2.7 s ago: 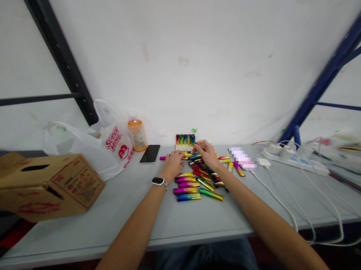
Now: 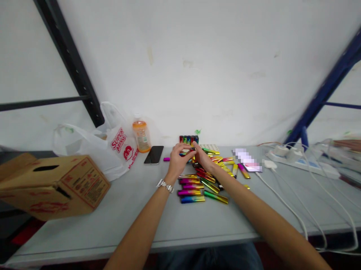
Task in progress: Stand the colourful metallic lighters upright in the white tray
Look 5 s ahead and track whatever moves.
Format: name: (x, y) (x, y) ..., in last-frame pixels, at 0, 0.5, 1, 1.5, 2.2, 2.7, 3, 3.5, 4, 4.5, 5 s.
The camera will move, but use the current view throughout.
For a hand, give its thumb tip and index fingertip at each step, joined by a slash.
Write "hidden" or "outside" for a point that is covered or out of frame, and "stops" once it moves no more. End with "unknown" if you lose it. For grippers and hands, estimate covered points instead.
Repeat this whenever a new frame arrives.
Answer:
red-gold metallic lighter: (190, 150) (202, 155) (202, 155) (202, 155) (191, 143) stops
blue-gold metallic lighter: hidden (187, 161) (187, 161) (187, 161) (185, 162) (183, 164) (183, 163) (186, 159) (190, 152) (200, 153) (200, 152)
left hand: (195, 151)/(192, 149) (189, 162)/(189, 161) (187, 165)/(189, 161) (188, 164)/(189, 161) (185, 165)/(186, 163) (180, 170)/(181, 166) (181, 168)/(181, 166) (188, 156)/(186, 154) (194, 153)/(193, 149) (186, 157)/(186, 157) (187, 161)/(188, 159)

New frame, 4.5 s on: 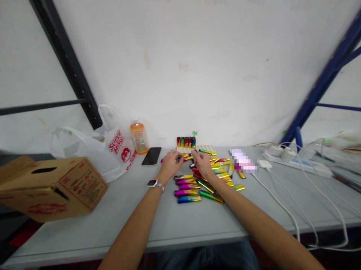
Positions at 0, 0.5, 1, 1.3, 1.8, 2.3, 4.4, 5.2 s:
blue-gold metallic lighter: (196, 154) (196, 153) (193, 154) (187, 153) (180, 143) stops
red-gold metallic lighter: hidden hidden (185, 161) (185, 161) (185, 161) (184, 162) hidden (190, 155)
left hand: (182, 158)/(183, 158) (184, 162)/(185, 159) (183, 163)/(185, 160) (182, 163)/(184, 160) (181, 163)/(182, 161) (182, 164)/(180, 162) (183, 161)/(185, 156) (178, 165)/(184, 162)
right hand: (192, 151)/(197, 162) (192, 151)/(194, 158) (194, 148)/(189, 150) (184, 147)/(183, 144) (181, 141)/(180, 140) (182, 141)/(180, 142) unknown

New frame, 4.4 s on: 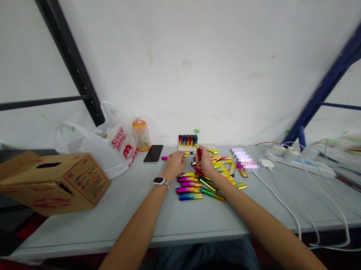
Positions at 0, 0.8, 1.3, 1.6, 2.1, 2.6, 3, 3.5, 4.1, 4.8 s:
red-gold metallic lighter: hidden (192, 153) (179, 141) (178, 143) (180, 140) stops
blue-gold metallic lighter: hidden hidden (183, 161) (184, 160) (177, 148) (194, 151) (200, 151) (202, 151) (199, 150) (195, 141)
left hand: (185, 159)/(186, 154) (179, 162)/(185, 160) (180, 164)/(186, 161) (181, 162)/(188, 158) (181, 149)/(178, 148) (195, 155)/(189, 156) (190, 154)/(189, 159) (190, 157)/(189, 159) (187, 158)/(188, 153) (184, 159)/(188, 156)

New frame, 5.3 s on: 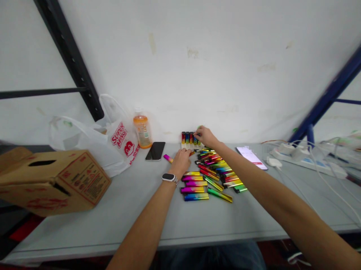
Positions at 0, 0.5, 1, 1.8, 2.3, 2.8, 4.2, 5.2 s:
red-gold metallic lighter: (191, 153) (188, 147) (196, 146) (206, 150) (206, 151) (206, 151) (197, 141) (191, 139)
left hand: (186, 158)/(192, 154) (193, 149)/(190, 146) (200, 151)/(200, 148) (196, 159)/(197, 159) (197, 160)/(198, 161) (197, 161)/(198, 160) (197, 161)/(195, 162) (186, 172)/(184, 169)
right hand: (196, 136)/(193, 136) (195, 137)/(194, 134) (200, 143)/(198, 156) (202, 147)/(205, 158) (202, 148)/(205, 159) (199, 148)/(201, 157) (192, 141)/(190, 139) (191, 136)/(190, 135)

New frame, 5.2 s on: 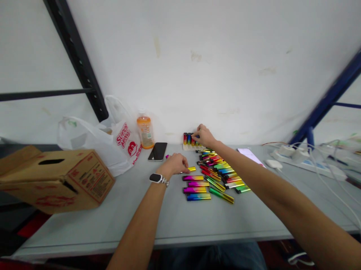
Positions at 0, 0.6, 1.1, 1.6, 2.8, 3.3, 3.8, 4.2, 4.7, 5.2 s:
silver-gold metallic lighter: (189, 170) (196, 152) (205, 151) (209, 152) (203, 151) (190, 140) stops
silver-gold metallic lighter: hidden hidden hidden hidden (197, 162) (194, 161) (191, 157) (190, 152) (196, 150) (205, 153)
left hand: (188, 172)/(186, 169) (203, 155)/(201, 154) (207, 154)/(204, 140) (200, 161)/(200, 159) (194, 165)/(192, 163) (190, 163)/(190, 161) (190, 155)/(190, 153) (191, 149)/(188, 144) (199, 149)/(195, 143) (195, 147)/(196, 150)
right hand: (193, 137)/(192, 136) (201, 146)/(197, 154) (208, 142)/(209, 159) (212, 141)/(210, 158) (200, 149)/(199, 149) (190, 139)/(188, 136) (189, 138)/(187, 137) (189, 139)/(188, 135) (201, 142)/(191, 155) (206, 143)/(205, 157)

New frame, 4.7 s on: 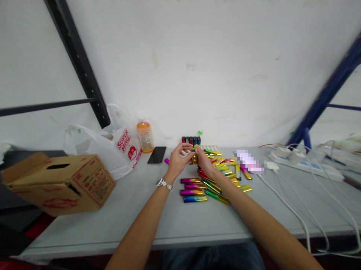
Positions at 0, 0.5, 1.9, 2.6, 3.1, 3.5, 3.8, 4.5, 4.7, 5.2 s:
silver-gold metallic lighter: (192, 153) (201, 156) (195, 153) (183, 144) (184, 144) (185, 140) stops
magenta-gold metallic lighter: (168, 161) (168, 161) hidden (181, 168) (183, 157) (183, 160) (189, 156) (187, 154) (187, 154) (182, 144)
left hand: (195, 153)/(191, 146) (192, 150)/(192, 153) (186, 163)/(185, 162) (181, 165)/(177, 166) (185, 157)/(184, 158) (190, 153)/(186, 164) (195, 152)/(191, 161) unknown
right hand: (197, 146)/(188, 158) (202, 147)/(201, 160) (192, 151)/(194, 150) (183, 143)/(181, 141) (184, 143)/(183, 139) (204, 144)/(202, 146) (208, 147)/(206, 151) (201, 151)/(201, 156) (203, 153)/(202, 158) (204, 153)/(204, 159)

